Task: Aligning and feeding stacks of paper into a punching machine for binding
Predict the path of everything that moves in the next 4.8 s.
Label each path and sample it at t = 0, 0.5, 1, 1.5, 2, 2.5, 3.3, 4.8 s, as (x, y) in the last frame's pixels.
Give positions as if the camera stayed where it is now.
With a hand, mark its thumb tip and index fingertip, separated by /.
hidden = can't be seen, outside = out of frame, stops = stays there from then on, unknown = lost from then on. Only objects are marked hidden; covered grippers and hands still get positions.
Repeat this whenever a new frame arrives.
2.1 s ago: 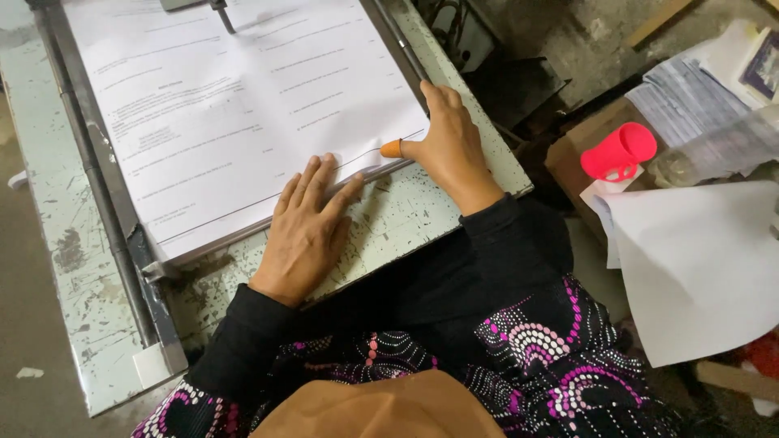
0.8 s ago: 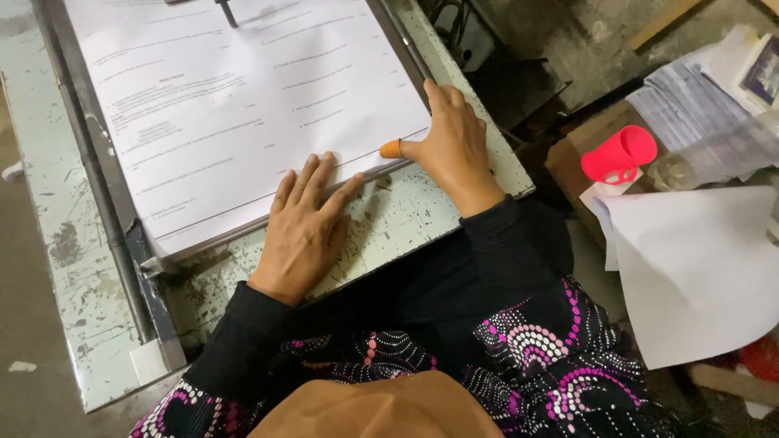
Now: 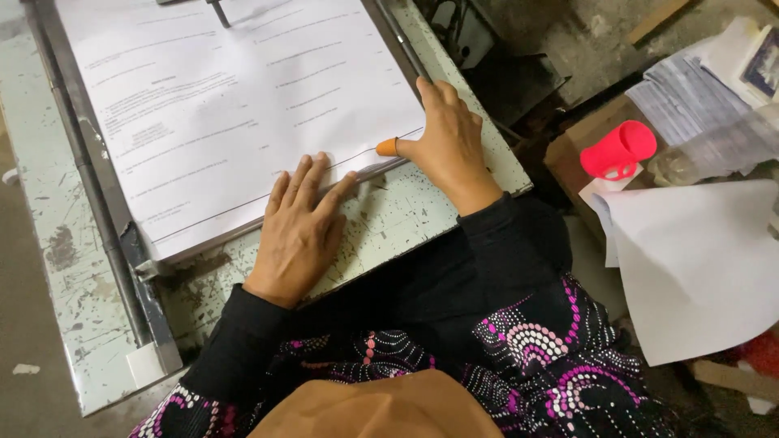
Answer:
right hand: (379, 148)/(423, 78) (375, 146)/(423, 80) (375, 148)/(421, 78) (379, 147)/(421, 78) (374, 147)/(424, 77) (385, 148)/(410, 87) stops

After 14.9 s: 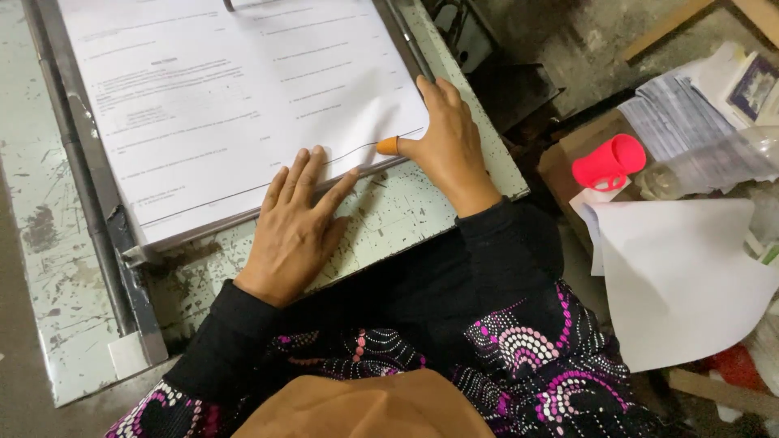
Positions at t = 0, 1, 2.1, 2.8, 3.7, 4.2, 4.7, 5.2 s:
right hand: (379, 147)/(423, 77) (383, 148)/(423, 76) (400, 142)/(428, 77) (388, 143)/(429, 79) (395, 143)/(425, 81) (389, 142)/(428, 80) stops

